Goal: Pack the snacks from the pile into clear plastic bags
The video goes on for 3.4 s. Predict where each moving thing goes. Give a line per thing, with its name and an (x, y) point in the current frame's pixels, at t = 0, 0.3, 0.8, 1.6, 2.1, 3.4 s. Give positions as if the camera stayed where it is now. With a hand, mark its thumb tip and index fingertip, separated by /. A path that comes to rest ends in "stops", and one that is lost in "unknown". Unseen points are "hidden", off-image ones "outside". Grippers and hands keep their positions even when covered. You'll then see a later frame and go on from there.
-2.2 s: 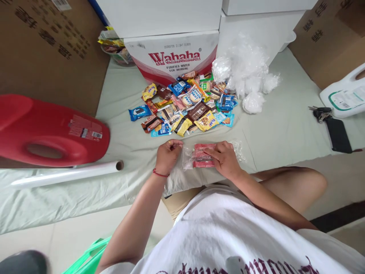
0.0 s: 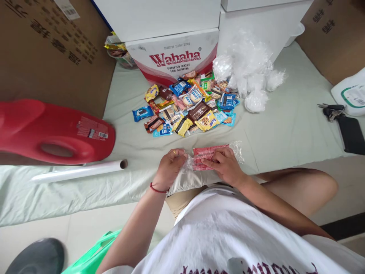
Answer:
red snack packets in clear plastic: (208, 158) (208, 158) (212, 153) (218, 157) (217, 155) (217, 142)
right hand: (212, 162)/(200, 161) (211, 162)/(200, 160) (211, 163)/(201, 160) (238, 148)/(237, 151) (238, 146)/(236, 147) (254, 161)/(246, 159)

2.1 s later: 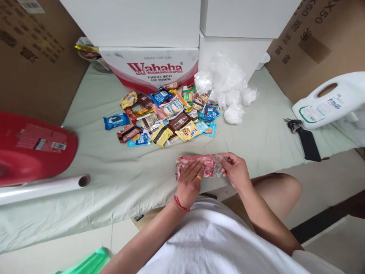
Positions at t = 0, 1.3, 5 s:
red snack packets in clear plastic: (197, 166) (196, 153) hidden
left hand: (198, 173)/(209, 166) (199, 160)/(206, 149) unknown
right hand: (218, 157)/(216, 158) (231, 171)/(225, 169) (242, 103)/(242, 105)

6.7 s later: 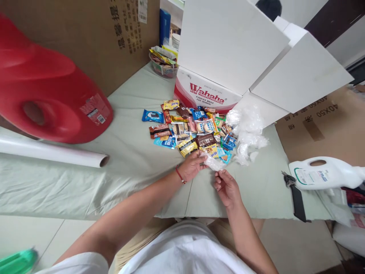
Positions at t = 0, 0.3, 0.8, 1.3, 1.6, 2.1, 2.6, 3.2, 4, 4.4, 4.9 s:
clear plastic sheet: (213, 163) (212, 170) (215, 168) (213, 168) (214, 164) (219, 167) (215, 172) (214, 176) (232, 170) (235, 173) (252, 197)
left hand: (210, 158)/(204, 156) (214, 161)/(207, 162) (216, 167)/(211, 166) (216, 167)/(209, 165) (209, 158)/(203, 157) (213, 162)/(213, 163) (213, 161)/(207, 163) (216, 169)/(211, 155) (209, 156)/(204, 155) (213, 157)/(209, 162) (231, 176)/(237, 188)
right hand: (220, 172)/(221, 174) (214, 178)/(217, 171) (217, 171)/(216, 171) (218, 170)/(217, 168) (231, 170)/(230, 168) (226, 163)/(223, 166) (229, 166)/(227, 169) (226, 169)/(222, 171) (251, 169)/(250, 173) (253, 173)/(253, 178) (267, 192)/(266, 194)

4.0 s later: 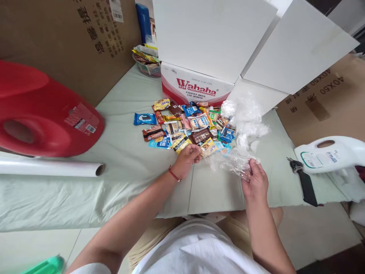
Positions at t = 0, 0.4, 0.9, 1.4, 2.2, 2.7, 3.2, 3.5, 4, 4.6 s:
clear plastic sheet: (229, 162) (233, 165) (253, 187) (256, 193) (219, 177) (222, 186) (208, 184) (212, 183) (218, 169) (215, 169)
left hand: (204, 151)/(199, 150) (209, 152)/(206, 157) (230, 169)/(237, 180) (232, 175)/(227, 182) (213, 160)/(211, 166) (214, 175)/(218, 177) (203, 161)/(202, 168) (207, 161)/(204, 170) (221, 180)/(212, 173) (208, 167)/(208, 174)
right hand: (249, 158)/(249, 163) (251, 163)/(252, 167) (267, 180)/(267, 182) (264, 186)/(259, 187) (224, 210)/(217, 203) (226, 174)/(224, 162) (231, 172)/(229, 172) (229, 170)/(223, 167) (222, 175)/(221, 174) (226, 174)/(222, 174)

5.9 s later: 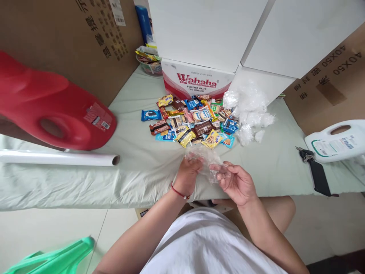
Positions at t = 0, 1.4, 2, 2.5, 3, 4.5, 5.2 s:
clear plastic sheet: (205, 164) (201, 170) (210, 170) (209, 169) (209, 169) (209, 172) (214, 169)
left hand: (203, 158)/(195, 154) (174, 160)/(167, 159) (196, 173)/(197, 168) (187, 184)/(187, 187) (189, 183)/(190, 181) unknown
right hand: (229, 167)/(228, 166) (230, 168)/(231, 173) (239, 166)/(232, 165) (239, 173)/(241, 176) (238, 180)/(236, 173) (175, 209)/(173, 209) (242, 190)/(242, 189)

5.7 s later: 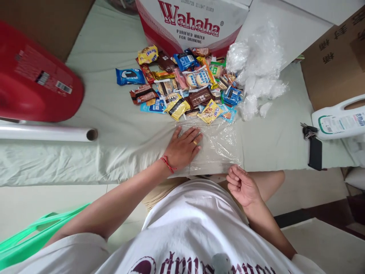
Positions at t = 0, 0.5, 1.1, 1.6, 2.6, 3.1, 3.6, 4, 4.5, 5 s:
clear plastic sheet: (211, 146) (211, 152) (203, 149) (205, 151) (211, 151) (201, 150) stops
yellow cookie packet: (210, 112) (210, 112) (210, 112) (210, 112) (210, 112) (205, 115) (189, 99) (205, 114) (224, 131) (216, 132)
yellow snack packet with dark stripe: (177, 107) (177, 107) (177, 107) (177, 107) (177, 107) (177, 107) (177, 107) (175, 110) (219, 134) (212, 135)
left hand: (200, 147)/(204, 136) (197, 157)/(202, 145) (171, 135)/(171, 142) (187, 120)/(175, 116) (204, 136)/(204, 124) (204, 137)/(205, 125) (203, 137)/(205, 125) (203, 137)/(205, 126) (200, 132)/(202, 122) (194, 123)/(199, 118)
right hand: (232, 167)/(232, 172) (237, 175)/(237, 183) (203, 150)/(202, 136) (202, 152)/(201, 138) (244, 135)/(240, 132) (211, 111)/(205, 110) (201, 98)/(187, 88) (180, 107)/(173, 101) (220, 141)/(218, 129) (216, 141)/(215, 131)

